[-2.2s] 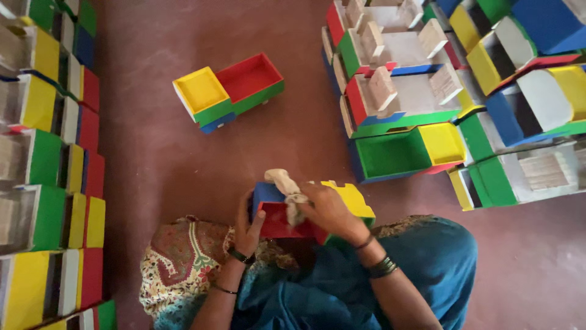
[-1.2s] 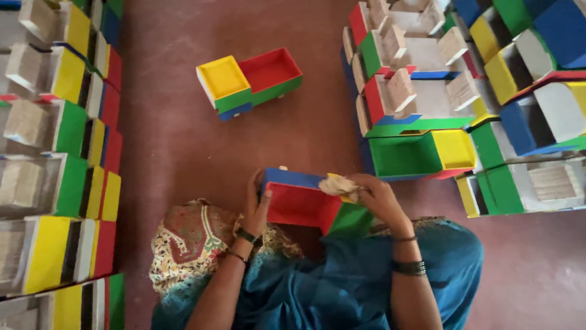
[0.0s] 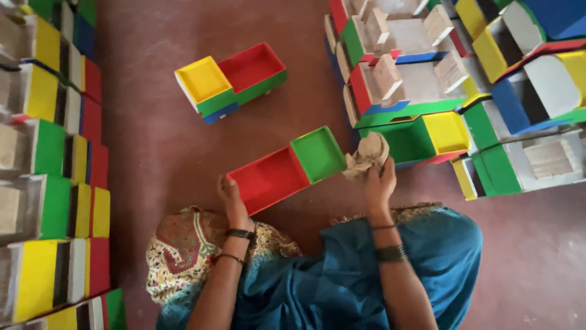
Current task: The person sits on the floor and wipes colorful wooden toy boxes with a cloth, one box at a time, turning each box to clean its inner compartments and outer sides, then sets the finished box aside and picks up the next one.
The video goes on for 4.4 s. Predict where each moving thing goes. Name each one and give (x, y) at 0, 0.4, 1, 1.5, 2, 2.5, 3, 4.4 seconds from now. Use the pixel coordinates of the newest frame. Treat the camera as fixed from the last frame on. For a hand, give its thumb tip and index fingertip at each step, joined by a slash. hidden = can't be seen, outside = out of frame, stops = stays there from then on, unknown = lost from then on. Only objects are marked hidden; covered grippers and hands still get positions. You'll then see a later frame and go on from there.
wooden toy truck with red and blue bed and green-topped yellow cab: (287, 171) (285, 166) (284, 165) (284, 166) (283, 169) (286, 167) (289, 166) (303, 163)
beige wiping cloth: (367, 154) (344, 159) (278, 209) (296, 192) (299, 186) (329, 169) (322, 196) (298, 176)
left hand: (230, 177)/(221, 172) (228, 178)/(226, 171) (228, 179)/(227, 171) (230, 177)/(224, 172) (230, 180)/(226, 174) (234, 178)/(225, 173) (239, 180)/(205, 174) (277, 219)/(237, 164)
right hand: (374, 162)/(376, 154) (337, 164)/(347, 146) (283, 211)/(283, 195) (293, 193)/(305, 175) (313, 190)/(317, 172) (322, 170)/(344, 152) (321, 191)/(332, 189) (305, 189)/(310, 170)

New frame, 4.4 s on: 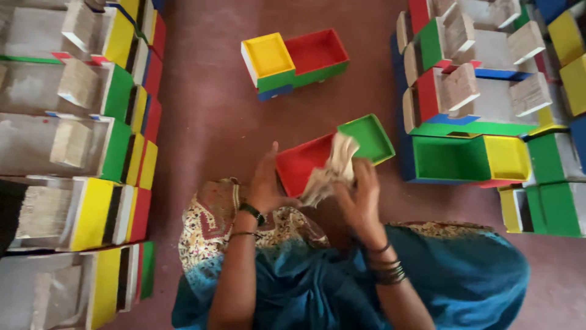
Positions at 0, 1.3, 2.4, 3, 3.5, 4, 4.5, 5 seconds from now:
wooden toy truck with red and blue bed and green-topped yellow cab: (334, 157) (338, 156) (337, 155) (343, 151) (321, 175) (327, 186) (316, 193) (315, 185)
beige wiping cloth: (333, 169) (297, 165) (289, 170) (329, 147) (354, 175) (363, 184) (351, 191) (390, 177)
left hand: (299, 206)/(272, 144) (303, 200)/(274, 142) (266, 153)/(284, 148) (293, 179)/(292, 144) (316, 229)/(270, 173) (325, 228)/(316, 171) (322, 230)/(324, 194) (322, 221)/(322, 199)
right hand: (338, 183)/(347, 165) (293, 175)/(291, 168) (286, 194)/(303, 164) (323, 172)/(328, 154) (338, 192)/(336, 172) (348, 199)/(347, 181) (335, 211)/(335, 190) (403, 191)/(405, 163)

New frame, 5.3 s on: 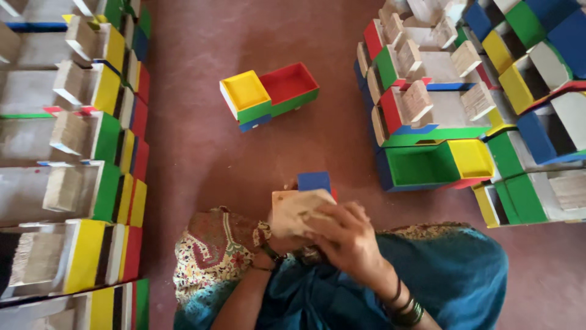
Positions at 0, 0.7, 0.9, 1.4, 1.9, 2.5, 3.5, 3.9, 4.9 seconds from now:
wooden toy truck with red and blue bed and green-topped yellow cab: (307, 197) (310, 210) (317, 205) (318, 218) (320, 208) (303, 213) (293, 216) (293, 215) (286, 216)
beige wiping cloth: (299, 213) (334, 177) (304, 213) (334, 176) (351, 197) (335, 207) (329, 183) (325, 191) (324, 195)
left hand: (321, 238)/(321, 207) (324, 240)/(300, 186) (331, 237)/(330, 203) (315, 253)/(318, 214) (328, 262)/(305, 206) (288, 225)/(282, 208) (259, 217)/(269, 199) (251, 216)/(262, 198) (235, 215)/(250, 194)
right hand: (312, 235)/(309, 221) (335, 211)/(324, 200) (317, 243)/(309, 228) (362, 196)/(346, 187) (358, 191)/(350, 182) (342, 203)/(335, 192) (327, 213)/(327, 193) (342, 206)/(333, 191) (347, 214)/(339, 199)

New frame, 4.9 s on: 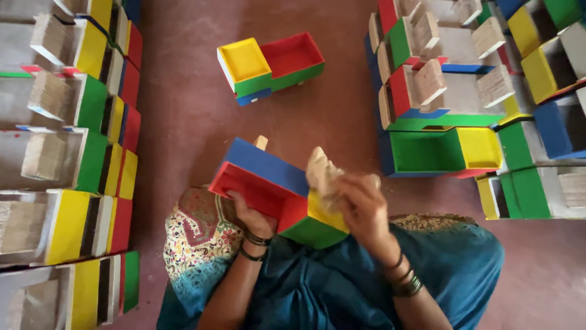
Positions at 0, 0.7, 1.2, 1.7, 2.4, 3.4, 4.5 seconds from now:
wooden toy truck with red and blue bed and green-topped yellow cab: (282, 194) (274, 193) (275, 193) (271, 190) (270, 183) (259, 179) (285, 193)
beige wiping cloth: (321, 176) (361, 170) (346, 177) (344, 175) (339, 173) (323, 201) (372, 187)
left hand: (229, 191)/(246, 170) (220, 192)/(241, 166) (222, 189)/(245, 167) (218, 188)/(243, 164) (254, 193)/(275, 182) (231, 192)/(258, 175) (266, 196)/(281, 186)
right hand: (343, 197)/(336, 181) (371, 187)/(367, 173) (357, 176)/(353, 159) (339, 192)/(322, 177) (329, 199)/(337, 165) (325, 220)/(328, 210) (392, 193)/(384, 177)

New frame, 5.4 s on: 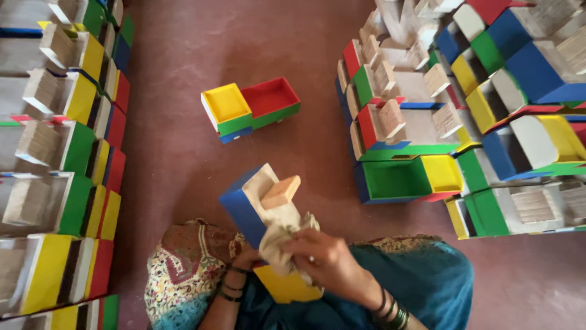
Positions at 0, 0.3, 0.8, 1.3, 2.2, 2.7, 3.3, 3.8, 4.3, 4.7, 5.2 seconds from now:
wooden toy truck with red and blue bed and green-topped yellow cab: (272, 229) (276, 228) (279, 232) (275, 230) (244, 215) (248, 209) (282, 189) (289, 188) stops
beige wiping cloth: (286, 242) (283, 228) (309, 229) (301, 231) (340, 248) (307, 259) (335, 239) (342, 225) (345, 223) (343, 219) (352, 201)
left hand: (275, 253)/(282, 222) (286, 256)/(281, 213) (277, 258)/(285, 227) (266, 255)/(280, 230) (216, 230)/(248, 217) (214, 241)/(241, 210) (252, 213)/(254, 207) (261, 212)/(268, 211) (270, 214)/(277, 211) (270, 209)/(276, 210) (316, 255)/(306, 251)
right hand: (295, 258)/(286, 248) (295, 257)/(276, 238) (317, 253)/(310, 232) (318, 253)/(310, 239) (334, 245)/(341, 211) (283, 264)/(320, 214) (330, 208)/(322, 198) (339, 190)/(326, 193) (342, 198)/(339, 180) (346, 181)/(334, 182) (375, 184)/(358, 175)

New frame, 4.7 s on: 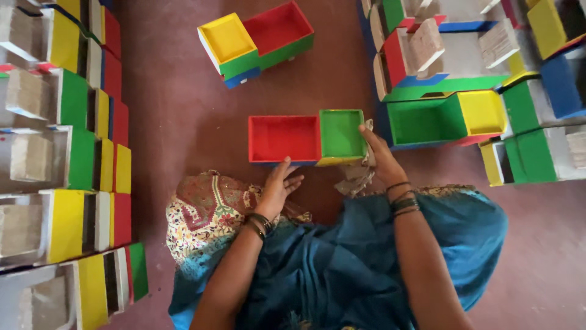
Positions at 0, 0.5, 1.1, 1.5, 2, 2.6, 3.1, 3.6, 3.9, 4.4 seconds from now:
wooden toy truck with red and blue bed and green-topped yellow cab: (307, 138) (303, 140) (303, 140) (303, 140) (303, 140) (301, 144) (304, 144) (308, 146) (321, 142) (319, 145)
beige wiping cloth: (361, 167) (371, 148) (379, 149) (380, 149) (340, 120) (336, 151) (366, 165) (367, 163) (380, 156) (382, 149)
left hand: (285, 159)/(291, 159) (332, 202)/(322, 199) (320, 205)/(315, 203) (319, 208)/(317, 205) (290, 180)/(290, 167) (246, 158)/(238, 149) (253, 162)/(243, 151) (257, 172)/(242, 148) (272, 177)/(256, 153) (271, 177)/(255, 153)
right hand: (365, 127)/(352, 129) (397, 129)/(378, 120) (400, 134)/(393, 121) (402, 144)/(399, 119) (347, 125)/(347, 102) (337, 167)/(327, 149) (356, 152)/(368, 148) (359, 149)/(370, 156) (374, 142)/(382, 150) (397, 123)/(396, 115)

